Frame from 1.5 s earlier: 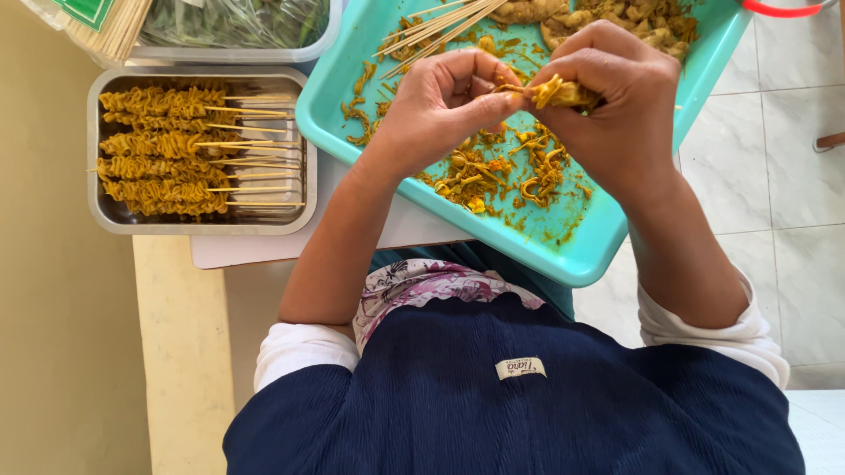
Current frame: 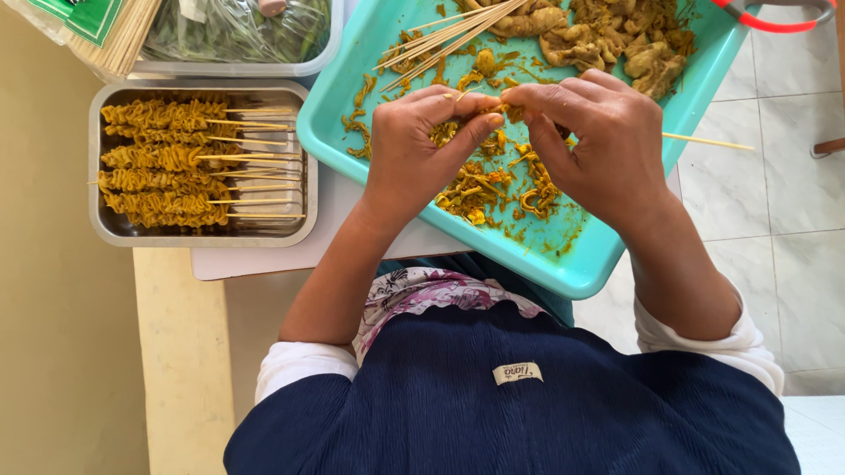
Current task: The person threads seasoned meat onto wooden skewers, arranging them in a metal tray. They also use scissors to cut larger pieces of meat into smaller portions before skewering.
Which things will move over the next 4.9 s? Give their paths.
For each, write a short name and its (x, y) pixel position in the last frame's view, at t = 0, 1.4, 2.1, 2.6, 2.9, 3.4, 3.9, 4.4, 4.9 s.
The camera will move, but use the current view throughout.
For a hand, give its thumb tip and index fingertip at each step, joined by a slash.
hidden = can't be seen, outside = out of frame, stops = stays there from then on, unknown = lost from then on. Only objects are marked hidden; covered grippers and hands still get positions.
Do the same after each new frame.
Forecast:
wooden skewer with seasoned meat: (594, 124) (559, 132) (564, 141) (615, 133) (581, 135) (551, 137) (553, 143) (596, 136) (593, 136)
left hand: (496, 119)/(490, 97) (491, 146)/(497, 127) (480, 157)/(496, 103) (476, 164)/(486, 95) (481, 161)/(489, 138) (497, 159)/(505, 133) (488, 157)/(487, 105) (474, 157)/(489, 123) (478, 155)/(495, 131)
right hand: (525, 108)/(517, 98) (521, 132)/(519, 118) (517, 141)/(518, 130) (522, 142)/(519, 142) (510, 151)/(512, 143) (518, 136)/(512, 125) (519, 145)/(519, 133) (520, 141)/(519, 140) (517, 136)/(520, 137)

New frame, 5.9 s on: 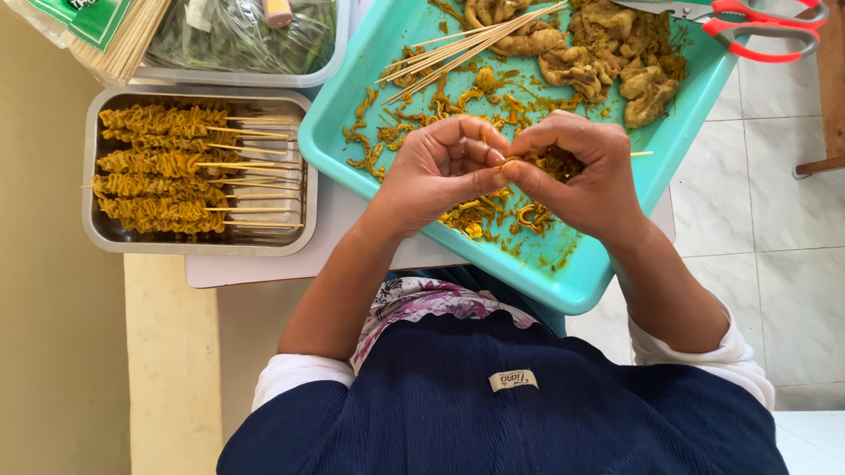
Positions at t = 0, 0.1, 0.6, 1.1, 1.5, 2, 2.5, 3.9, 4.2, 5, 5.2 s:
wooden skewer with seasoned meat: (554, 161) (555, 162) (584, 157) (573, 158) (552, 163) (549, 157) (494, 142) (499, 139) (508, 144) (492, 140) (496, 135)
left hand: (500, 176)/(502, 147) (493, 174)/(500, 138) (469, 171)/(483, 131) (474, 171)/(490, 144) (487, 173)/(495, 155) (492, 166)/(502, 143) (463, 129)/(470, 114) (482, 118)/(486, 107) (510, 119)/(494, 103) (478, 103)/(474, 85) (482, 122)/(474, 80)
right hand: (509, 171)/(515, 153) (513, 168)/(513, 152) (515, 166)/(512, 160) (510, 166)/(506, 156) (518, 169)/(513, 154) (525, 161)/(521, 142) (533, 172)/(563, 81) (519, 220)/(507, 207) (518, 218)/(512, 205) (519, 208)/(512, 200) (520, 201)/(512, 191)

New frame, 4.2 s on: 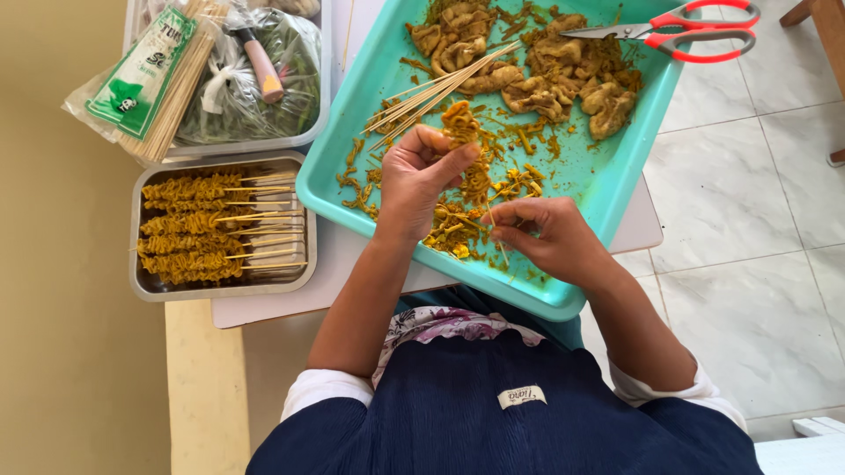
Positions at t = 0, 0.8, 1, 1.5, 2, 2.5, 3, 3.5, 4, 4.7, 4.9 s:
wooden skewer with seasoned meat: (474, 168) (460, 167) (462, 161) (466, 159) (470, 175) (469, 175) (456, 186) (471, 182) (498, 157) (497, 73) (501, 59)
left hand: (468, 146)/(455, 135) (440, 137)/(436, 122) (446, 153)/(437, 118) (472, 169)/(451, 119) (477, 160)/(474, 134) (444, 142)/(445, 122) (412, 128)/(435, 109) (454, 139)/(469, 115) (489, 131)/(491, 101) (432, 162)/(427, 149) (427, 121)/(421, 117)
right hand: (495, 233)/(489, 222) (497, 224)/(489, 217) (495, 217)/(488, 210) (495, 220)/(485, 212) (497, 233)/(487, 224) (501, 235)/(488, 224) (499, 240)/(487, 231) (500, 237)/(488, 227) (513, 221)/(503, 211) (511, 82)/(508, 81) (525, 73)/(515, 68)

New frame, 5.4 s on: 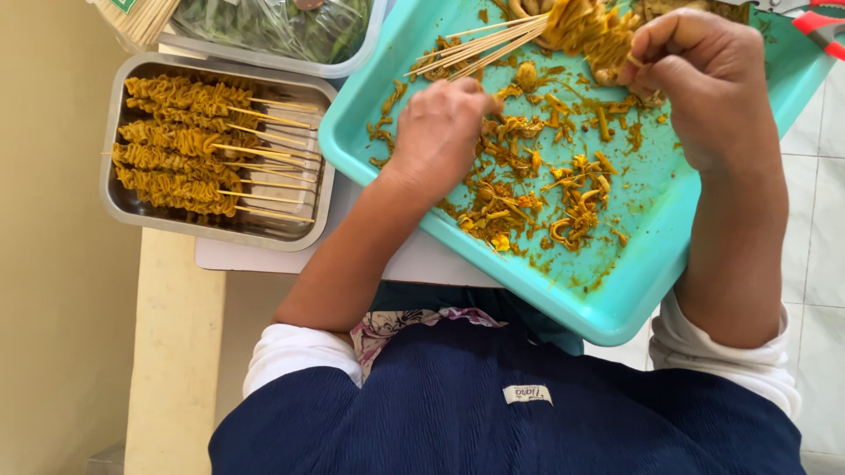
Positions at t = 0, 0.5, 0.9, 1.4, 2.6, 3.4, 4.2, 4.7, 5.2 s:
wooden skewer with seasoned meat: (597, 36) (595, 36) (618, 29) (593, 49) hidden (623, 62) (602, 62) (625, 41) (592, 41)
thin strip of seasoned meat: hidden hidden hidden hidden hidden (538, 90) (557, 145) (560, 129) (562, 86)
left hand: (478, 120)/(497, 105) (484, 132)/(480, 135) (521, 98)/(522, 88) (530, 106)/(544, 82) (566, 228)/(589, 222) (542, 101)/(550, 71) (579, 145)/(563, 32) (560, 135)/(579, 80) (546, 100)/(546, 82)
right hand: (649, 64)/(639, 52) (644, 71)/(635, 68) (614, 91)/(620, 62) (590, 111)/(597, 76) unknown

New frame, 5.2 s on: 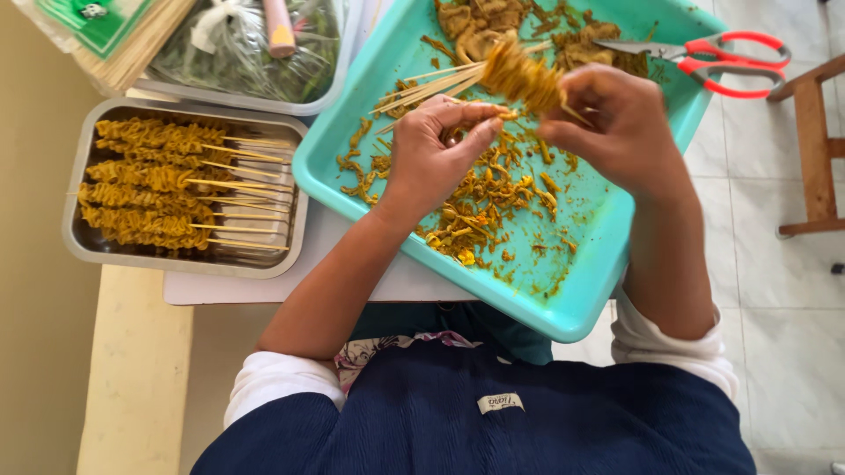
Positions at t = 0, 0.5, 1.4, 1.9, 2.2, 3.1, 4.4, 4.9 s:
wooden skewer with seasoned meat: (526, 79) (566, 134) (561, 126) (578, 140) (576, 143) (553, 138) (615, 148) (586, 148)
thin strip of seasoned meat: (506, 116) (485, 102) (489, 105) (508, 124) (509, 127) (506, 115) (518, 149) (515, 149)
left hand: (494, 128)/(492, 113) (481, 104)/(484, 101) (488, 116)/(486, 102) (498, 129)/(504, 111) (497, 136)/(504, 115) (501, 132)/(516, 110) (497, 159)/(502, 146) (498, 147)/(504, 131)
right hand: (540, 129)/(552, 100) (629, 147)/(629, 133) (619, 160)/(610, 146) (644, 153)/(634, 141) (634, 151)/(629, 141) (599, 160)/(596, 145) (553, 151)/(577, 137) (544, 148)/(563, 134)

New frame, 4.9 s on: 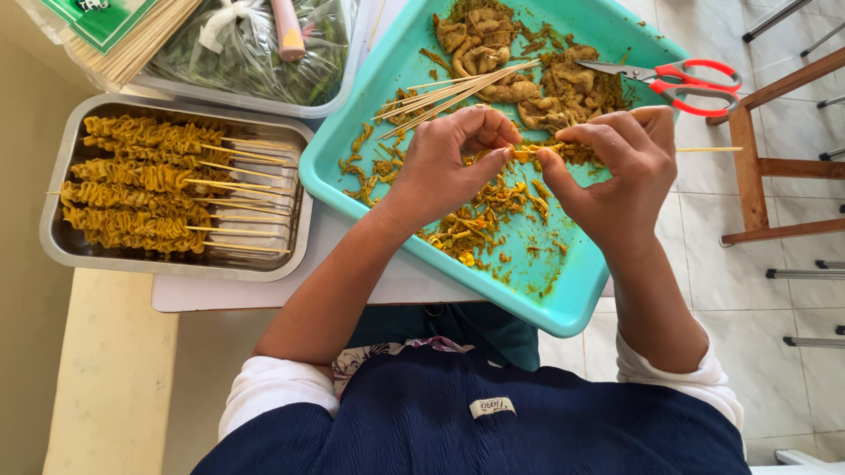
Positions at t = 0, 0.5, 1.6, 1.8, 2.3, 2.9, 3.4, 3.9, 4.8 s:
wooden skewer with seasoned meat: (588, 153) (567, 155) (608, 166) (609, 166) (594, 162) (574, 163) stops
thin strip of seasoned meat: (522, 153) (530, 153) (523, 157) (522, 156) (520, 159) (529, 161) stops
left hand: (506, 151)/(512, 137) (522, 158)/(532, 143) (509, 160)/(515, 121) (513, 172)/(519, 123) (509, 161)/(533, 124) (509, 159)/(519, 153) (511, 165)/(530, 156) (511, 154)/(530, 146) (518, 162)/(537, 144)
right hand: (548, 153)/(566, 140) (539, 158)/(542, 149) (544, 166)/(565, 154) (546, 159)/(570, 150) (542, 166)/(565, 157) (534, 164)/(553, 150) (535, 168)/(548, 156) (536, 166)/(548, 155) (542, 154)/(543, 153)

